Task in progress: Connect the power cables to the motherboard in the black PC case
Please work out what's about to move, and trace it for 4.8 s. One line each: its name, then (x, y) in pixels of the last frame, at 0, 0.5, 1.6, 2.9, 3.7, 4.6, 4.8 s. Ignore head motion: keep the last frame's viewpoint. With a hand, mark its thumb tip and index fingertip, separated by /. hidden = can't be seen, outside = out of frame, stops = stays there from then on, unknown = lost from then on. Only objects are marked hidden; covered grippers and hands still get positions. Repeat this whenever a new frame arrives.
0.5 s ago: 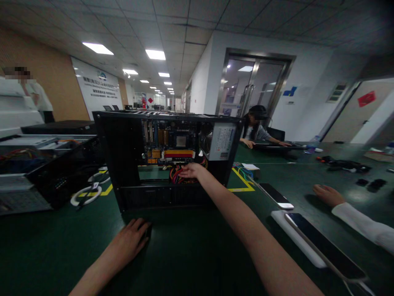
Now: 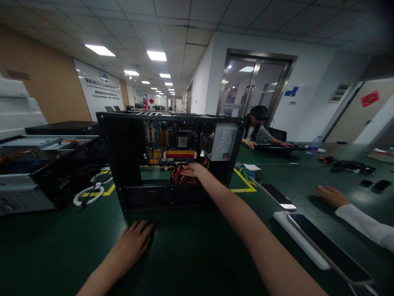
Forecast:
right hand: (184, 168)/(184, 165) (183, 166)/(184, 167) (184, 166)/(184, 168) (180, 190)/(179, 192) (175, 179)/(177, 182) (185, 170)/(184, 167) (185, 168)/(184, 166)

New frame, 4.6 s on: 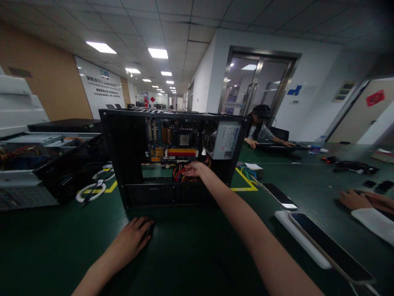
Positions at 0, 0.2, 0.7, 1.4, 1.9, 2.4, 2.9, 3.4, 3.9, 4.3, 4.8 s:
right hand: (187, 168)/(185, 166) (187, 167)/(185, 164) (186, 166)/(186, 164) (186, 167)/(186, 163) (186, 167)/(186, 163) (185, 166)/(185, 166) (188, 164)/(187, 163) (182, 181)/(179, 182) unknown

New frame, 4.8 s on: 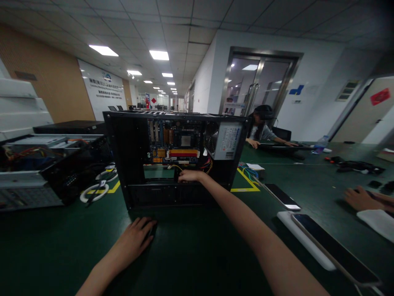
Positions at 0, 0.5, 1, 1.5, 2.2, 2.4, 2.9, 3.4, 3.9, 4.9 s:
right hand: (179, 181)/(181, 184) (184, 170)/(183, 170) (187, 168)/(187, 167) (188, 168)/(187, 166) (188, 165)/(188, 165) (188, 163)/(187, 165) (187, 165)/(187, 167) (188, 162)/(189, 165) (182, 173)/(181, 173) (181, 184)/(180, 186)

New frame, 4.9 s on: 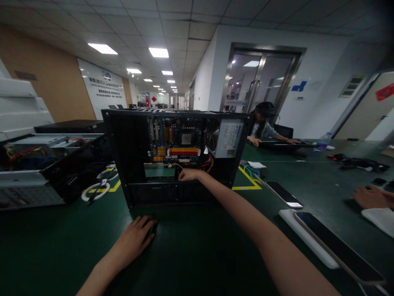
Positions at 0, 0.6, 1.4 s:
right hand: (182, 183)/(180, 184) (182, 169)/(185, 166) (188, 170)/(186, 166)

